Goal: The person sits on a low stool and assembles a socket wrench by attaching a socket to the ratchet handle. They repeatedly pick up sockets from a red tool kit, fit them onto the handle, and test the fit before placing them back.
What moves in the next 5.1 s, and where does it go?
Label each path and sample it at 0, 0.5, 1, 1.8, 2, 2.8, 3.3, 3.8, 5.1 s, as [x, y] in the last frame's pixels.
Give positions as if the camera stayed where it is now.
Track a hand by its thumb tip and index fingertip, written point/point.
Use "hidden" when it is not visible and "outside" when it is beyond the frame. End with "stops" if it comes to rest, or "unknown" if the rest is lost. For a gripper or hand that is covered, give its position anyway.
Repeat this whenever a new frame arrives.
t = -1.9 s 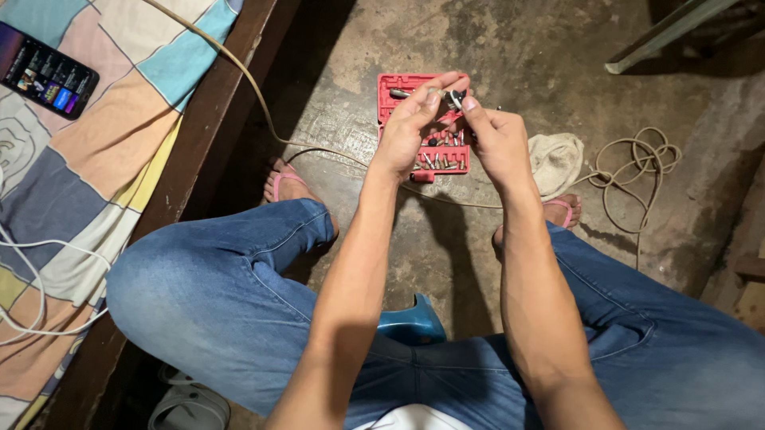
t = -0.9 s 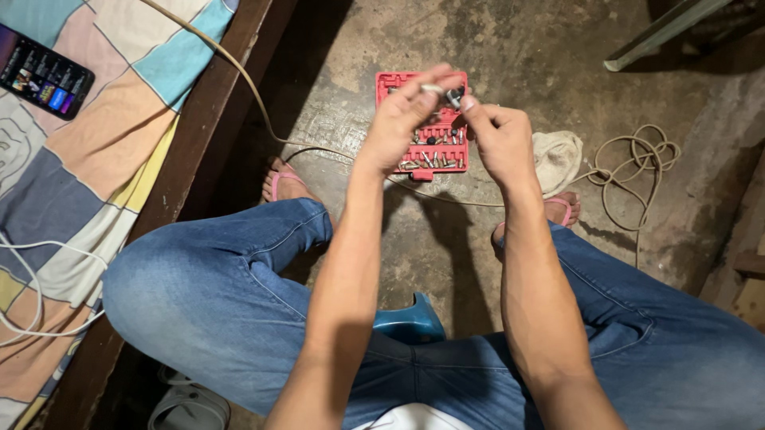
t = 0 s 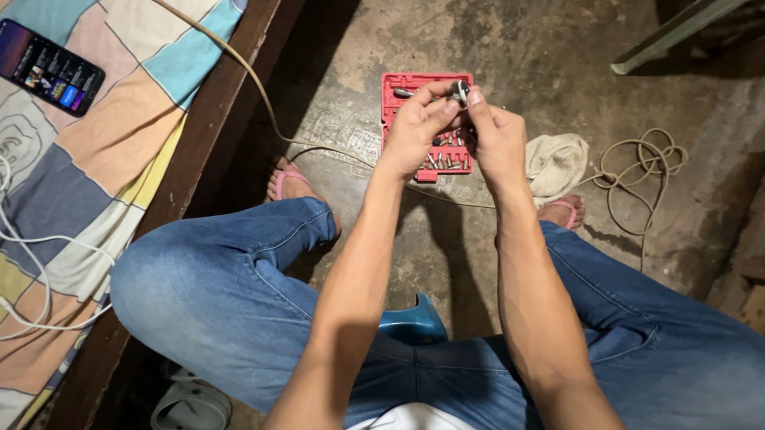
small metal socket: [453, 99] [445, 87] [438, 86] [457, 93] [442, 87] [443, 89] [445, 90] [444, 93] [440, 96]
left hand: [454, 100]/[460, 84] [443, 95]/[452, 74] [444, 96]/[446, 75] [450, 99]/[458, 77] [437, 92]/[445, 74] [439, 94]/[443, 76] [438, 96]/[440, 85] [437, 93]/[446, 74] [433, 94]/[440, 78]
right hand: [476, 93]/[456, 124] [474, 94]/[455, 126] [472, 94]/[455, 127] [477, 91]/[457, 122] [473, 95]/[458, 128] [469, 97]/[453, 129] [467, 95]/[450, 130] [467, 96]/[453, 129] [462, 100]/[451, 132]

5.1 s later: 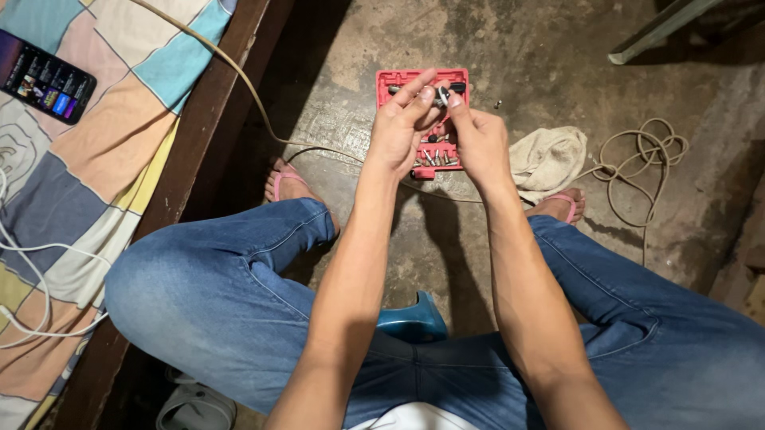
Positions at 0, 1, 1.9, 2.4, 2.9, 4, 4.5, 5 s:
ratchet wrench with black handle: [445, 100] [451, 97] [411, 100] [417, 91] [425, 102] [451, 100] [445, 105] [445, 104]
small metal socket: [434, 96] [441, 92] [402, 89] [405, 91] [411, 97] [430, 95] [430, 102] [433, 103]
left hand: [427, 93]/[434, 77] [436, 91]/[443, 78] [391, 84]/[409, 76] [395, 88]/[411, 86] [403, 88]/[421, 88] [429, 106]/[433, 77] [422, 106]/[434, 83] [433, 109]/[437, 83]
right hand: [456, 98]/[446, 131] [461, 96]/[444, 130] [422, 96]/[426, 123] [422, 96]/[428, 119] [430, 105]/[431, 129] [464, 97]/[458, 130] [453, 102]/[466, 131] [456, 100]/[452, 131]

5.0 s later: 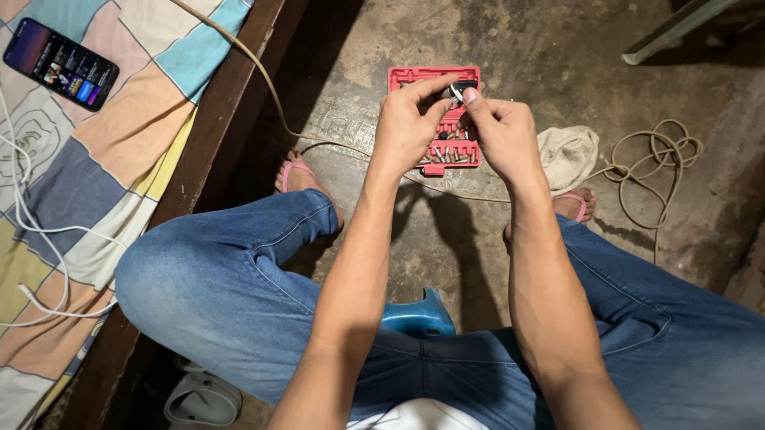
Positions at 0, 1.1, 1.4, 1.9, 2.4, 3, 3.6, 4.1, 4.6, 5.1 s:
ratchet wrench with black handle: [459, 97] [462, 99] [469, 98] [465, 96] [464, 96] [463, 103] [467, 109] [486, 101] [458, 105] [463, 111]
left hand: [447, 101]/[452, 76] [451, 97]/[448, 100] [446, 101]/[450, 82] [448, 103]/[448, 86] [450, 101]/[453, 84] [448, 98]/[448, 83] [449, 105]/[451, 88] [436, 89]/[443, 81] [427, 82]/[443, 84] [430, 84]/[444, 84]
right hand: [471, 92]/[466, 125] [460, 104]/[459, 94] [468, 100]/[466, 93] [465, 102]/[463, 92] [465, 103]/[462, 92] [463, 108]/[469, 102] [468, 113]/[468, 103] [486, 102]/[487, 91] [462, 112]/[464, 98] [468, 114]/[467, 102]

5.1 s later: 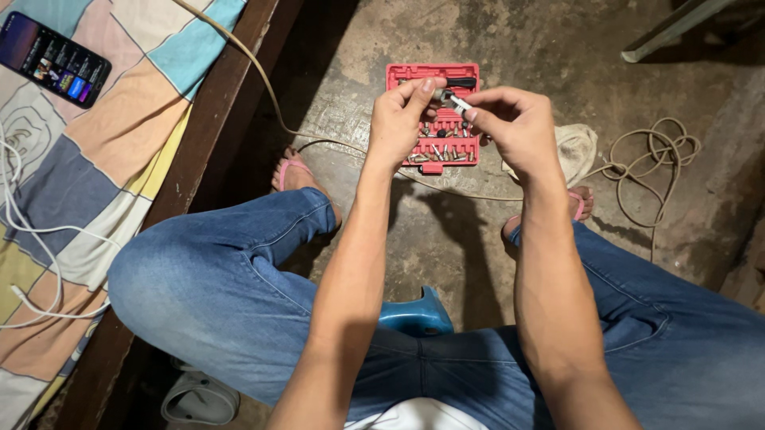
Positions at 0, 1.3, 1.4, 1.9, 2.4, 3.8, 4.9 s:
left hand: [431, 81]/[445, 81] [446, 104]/[447, 82] [445, 103]/[446, 81] [446, 102]/[448, 81] [445, 105]/[447, 86] [449, 109]/[443, 68] [424, 82]/[427, 82]

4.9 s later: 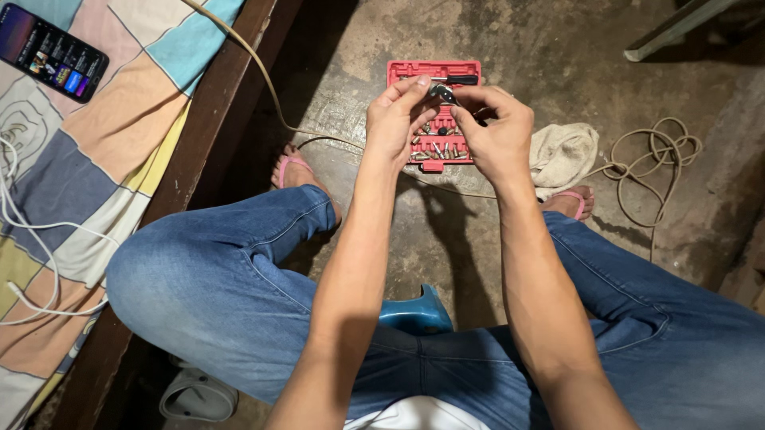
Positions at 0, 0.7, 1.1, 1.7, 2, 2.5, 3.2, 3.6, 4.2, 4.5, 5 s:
ratchet wrench with black handle: [451, 100] [468, 109] [451, 104] [472, 136] [453, 98] [448, 102] [470, 152] [457, 108] [462, 124] [464, 119] [459, 127]
small metal socket: [430, 91] [434, 92] [434, 91] [433, 85] [434, 88] [432, 89] [444, 95] [430, 87] [450, 86] stops
left hand: [423, 80]/[426, 80] [428, 83]/[428, 83] [426, 83]/[424, 81] [423, 83]/[427, 71] [424, 81]/[429, 81] [424, 83]/[425, 80] [439, 98]/[445, 83] [422, 82]/[421, 75] [440, 84]/[439, 84] stops
right hand: [454, 108]/[457, 94] [460, 113]/[459, 96] [454, 111]/[455, 93] [463, 108]/[452, 101] [459, 102]/[459, 88] [452, 106]/[451, 90] [458, 118]/[451, 122] [457, 113]/[460, 99] [460, 103]/[470, 90] [460, 100]/[471, 90] [458, 102]/[462, 94]

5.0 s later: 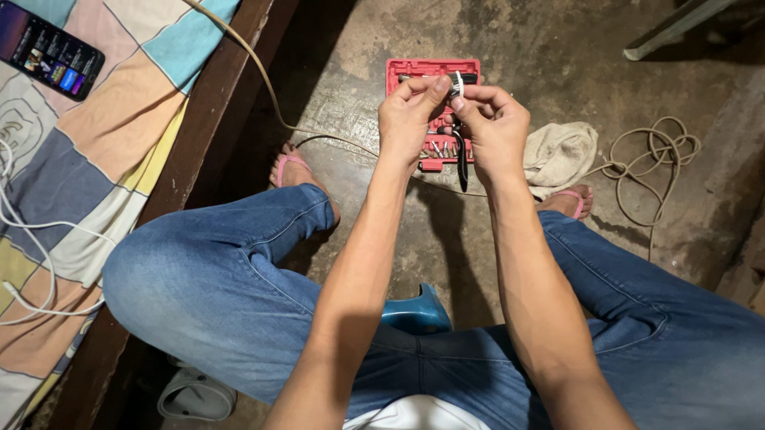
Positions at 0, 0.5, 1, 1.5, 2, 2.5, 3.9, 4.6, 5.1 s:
ratchet wrench with black handle: [459, 125] [464, 128] [465, 125] [459, 113] [462, 126] [452, 93] [484, 133] [495, 157] [518, 157]
small metal socket: [449, 86] [450, 88] [447, 88] [444, 90] [424, 84] [429, 80] [435, 86] [469, 150] [464, 167]
left hand: [441, 82]/[441, 82] [451, 92]/[442, 82] [451, 85]/[446, 93] [448, 83]/[443, 95] [408, 75]/[430, 90] [419, 74]/[429, 74] [426, 84]/[429, 71] [472, 152]/[476, 139] [469, 172]/[466, 162]
right hand: [458, 101]/[462, 92] [459, 99]/[464, 91] [458, 100]/[462, 91] [455, 101]/[458, 92] [459, 100]/[459, 90] [457, 97]/[463, 86] [479, 108]/[473, 100] [476, 148]/[475, 147] [511, 146]/[515, 145]

